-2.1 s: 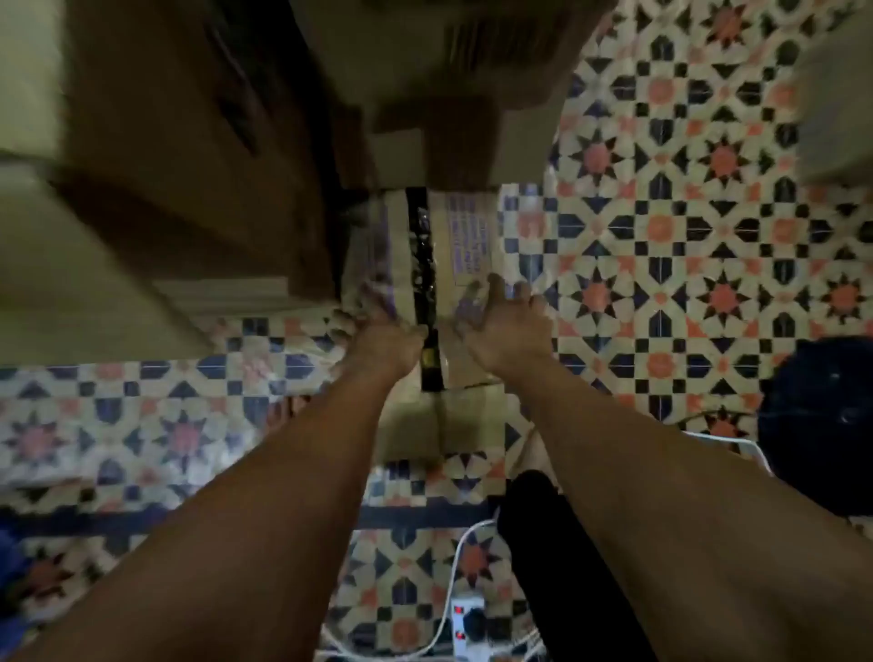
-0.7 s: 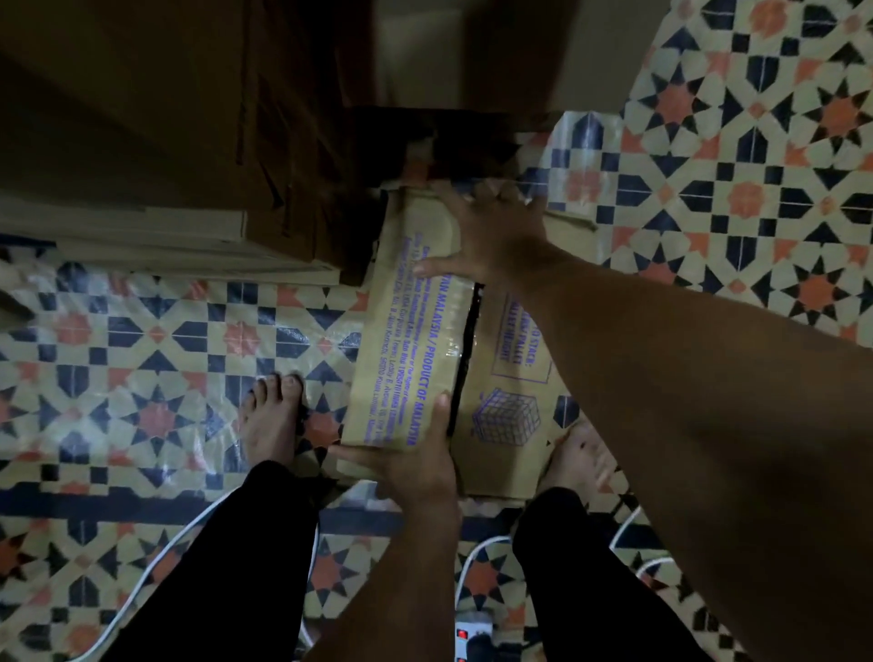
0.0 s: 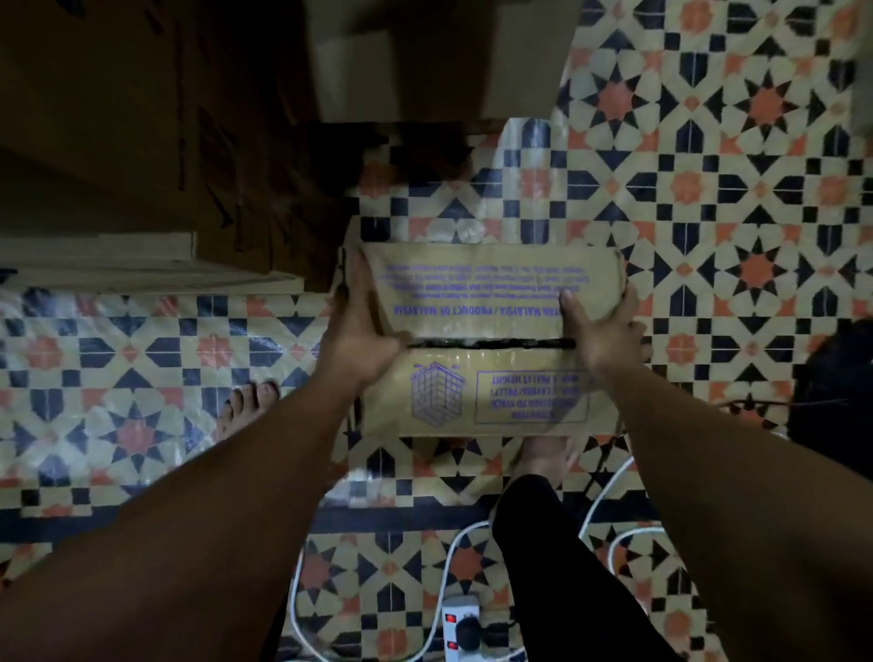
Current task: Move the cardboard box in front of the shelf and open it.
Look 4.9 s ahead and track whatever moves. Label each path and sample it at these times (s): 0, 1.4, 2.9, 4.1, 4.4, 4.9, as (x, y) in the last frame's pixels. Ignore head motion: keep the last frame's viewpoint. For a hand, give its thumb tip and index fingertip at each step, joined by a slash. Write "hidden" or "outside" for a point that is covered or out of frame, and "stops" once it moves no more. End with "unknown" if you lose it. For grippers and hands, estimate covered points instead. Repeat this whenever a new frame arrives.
cardboard box with purple print: (488, 341) (554, 561) hidden hidden hidden outside
left hand: (418, 333)/(352, 240) outside/(118, 608) unknown
right hand: (565, 291)/(626, 281) outside unknown

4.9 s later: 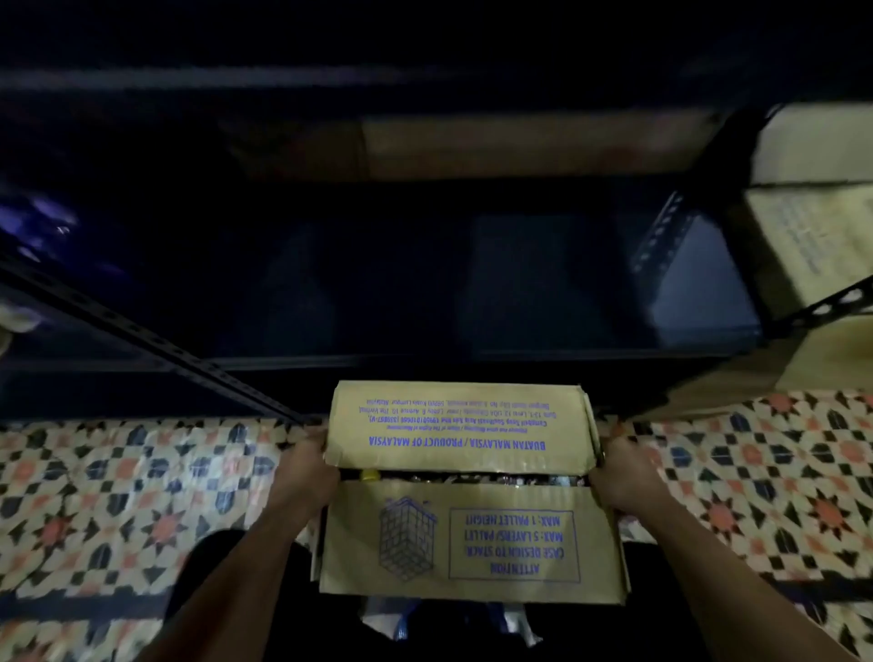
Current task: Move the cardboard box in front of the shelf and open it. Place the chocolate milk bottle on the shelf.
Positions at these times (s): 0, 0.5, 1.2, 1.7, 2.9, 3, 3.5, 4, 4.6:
cardboard box with purple print: (467, 489) (450, 472) (443, 480) (444, 487) (445, 494) stops
yellow-capped chocolate milk bottle: hidden hidden hidden (396, 462) (397, 458) (398, 458) (401, 450) (418, 459) (399, 384)
yellow-capped chocolate milk bottle: hidden hidden hidden (448, 477) (452, 456) (453, 454) (452, 447) (457, 447) (464, 387)
left hand: (333, 461)/(343, 447) (368, 463)/(370, 457) (386, 456)/(374, 406) (396, 415)/(407, 396) (395, 463)/(402, 433) (398, 462)/(402, 435) (404, 427)/(391, 411) (434, 453)/(416, 428) (421, 376)/(416, 336)
right hand: (589, 470)/(588, 475) (529, 457)/(531, 457) (512, 453)/(532, 415) (445, 507)/(463, 516) (467, 489)/(441, 463) (468, 491)/(446, 466) (446, 453)/(449, 427) (437, 453)/(453, 429) (437, 398)/(449, 376)

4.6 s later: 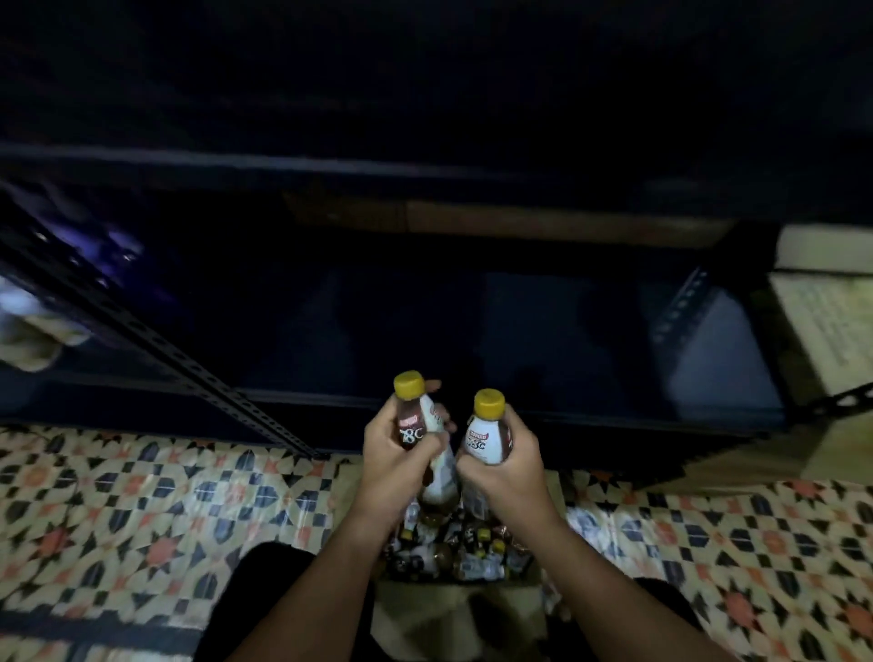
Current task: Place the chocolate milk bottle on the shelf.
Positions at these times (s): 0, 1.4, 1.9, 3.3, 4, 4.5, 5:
yellow-capped chocolate milk bottle: (426, 444) outside outside outside outside outside outside
yellow-capped chocolate milk bottle: (483, 448) outside outside outside outside outside outside
left hand: (443, 434)/(441, 395) outside outside outside outside outside outside
right hand: (457, 456)/(470, 436) outside outside outside outside outside outside

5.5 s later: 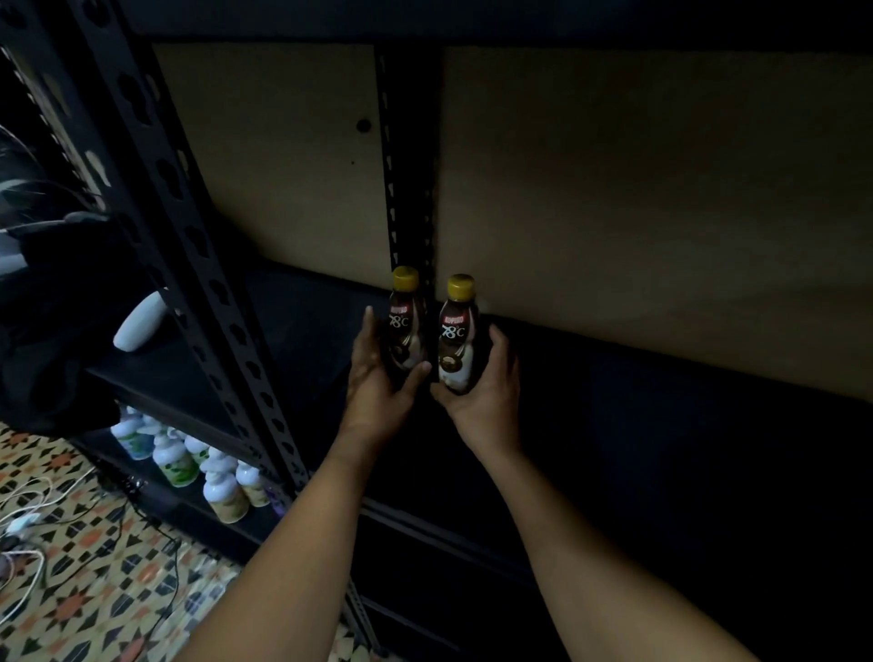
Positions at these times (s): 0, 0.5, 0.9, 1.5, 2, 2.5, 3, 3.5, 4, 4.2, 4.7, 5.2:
yellow-capped chocolate milk bottle: hidden hidden hidden outside outside outside outside outside outside outside outside (736, 615)
left hand: (425, 367)/(369, 307) (532, 604)/(513, 574) outside outside outside outside outside outside outside outside outside (838, 638)/(762, 582)
right hand: (432, 389)/(485, 330) (549, 599)/(588, 555) outside outside outside outside outside outside outside outside outside (851, 645)/(862, 603)

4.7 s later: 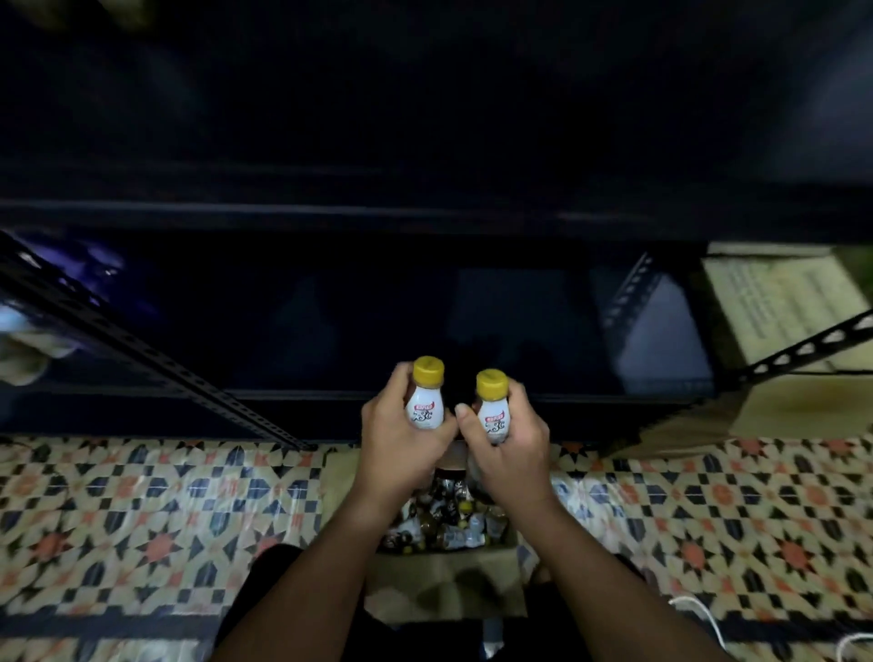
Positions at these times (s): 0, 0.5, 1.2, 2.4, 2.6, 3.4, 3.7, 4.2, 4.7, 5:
yellow-capped chocolate milk bottle: (426, 416) outside outside outside outside outside outside outside outside outside
yellow-capped chocolate milk bottle: (490, 429) (581, 39) outside outside outside outside outside outside stops
left hand: (456, 413)/(435, 395) outside outside (418, 26)/outside (416, 21)/outside (383, 3)/outside outside outside outside outside
right hand: (462, 409)/(480, 394) outside outside (426, 41)/outside (437, 46)/outside (416, 54)/outside (338, 37)/outside (274, 21)/outside (279, 20)/outside (273, 18)/outside

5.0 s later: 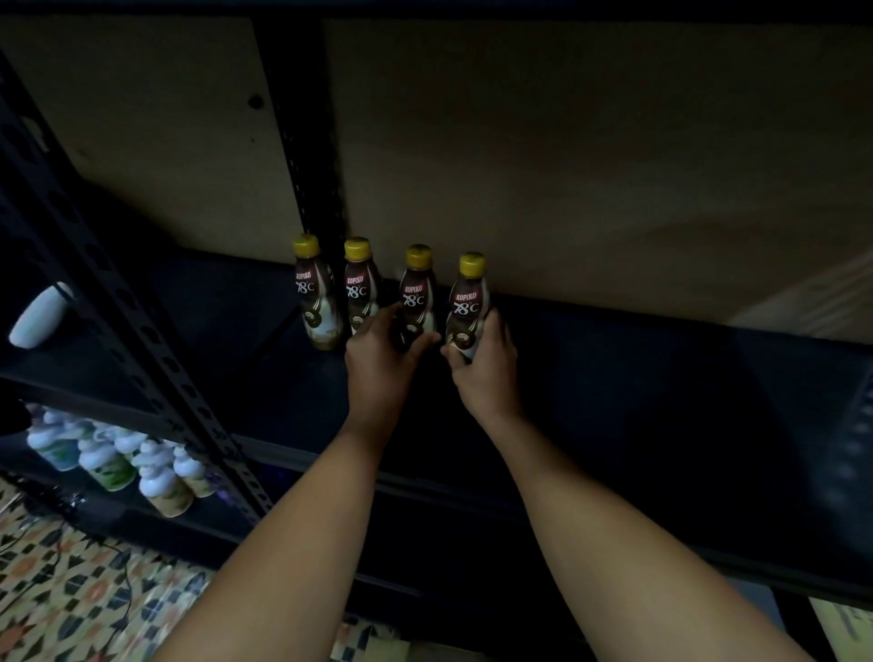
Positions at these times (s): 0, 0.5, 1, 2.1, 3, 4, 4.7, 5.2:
left hand: (434, 334)/(408, 309) (425, 340)/(411, 328) (430, 339)/(413, 320) (418, 633)/(415, 624) outside outside/(421, 654) outside outside/(441, 652)
right hand: (447, 352)/(477, 316) (469, 401)/(524, 335) (451, 360)/(476, 328) outside outside/(507, 624) outside/(510, 649) outside outside

